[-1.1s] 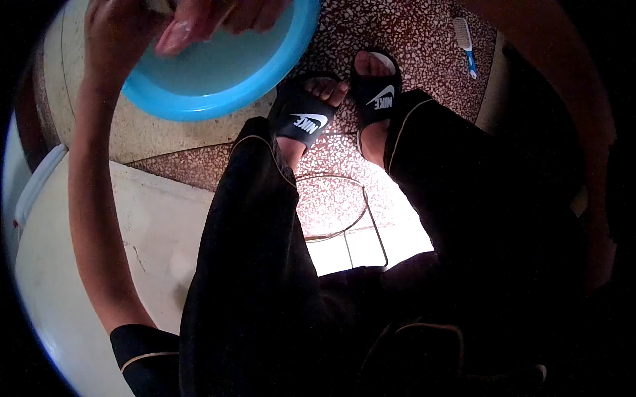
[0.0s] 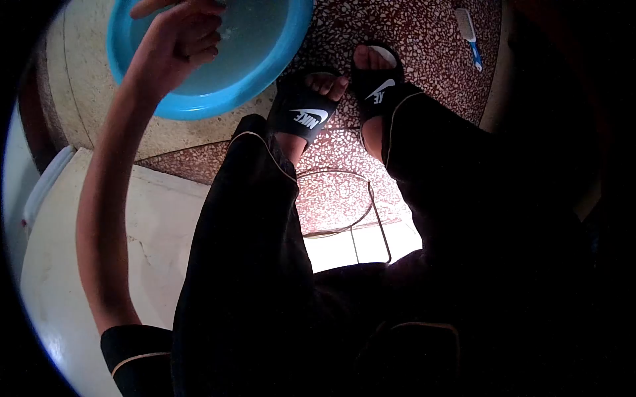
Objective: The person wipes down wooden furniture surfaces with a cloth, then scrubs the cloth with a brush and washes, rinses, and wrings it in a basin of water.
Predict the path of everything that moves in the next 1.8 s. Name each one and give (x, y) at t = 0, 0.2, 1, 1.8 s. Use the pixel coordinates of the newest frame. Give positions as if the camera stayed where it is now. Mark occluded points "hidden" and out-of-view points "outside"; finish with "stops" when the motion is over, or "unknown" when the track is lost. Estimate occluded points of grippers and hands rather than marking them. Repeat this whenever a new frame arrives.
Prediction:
wet gray cloth: hidden hidden (216, 18) outside

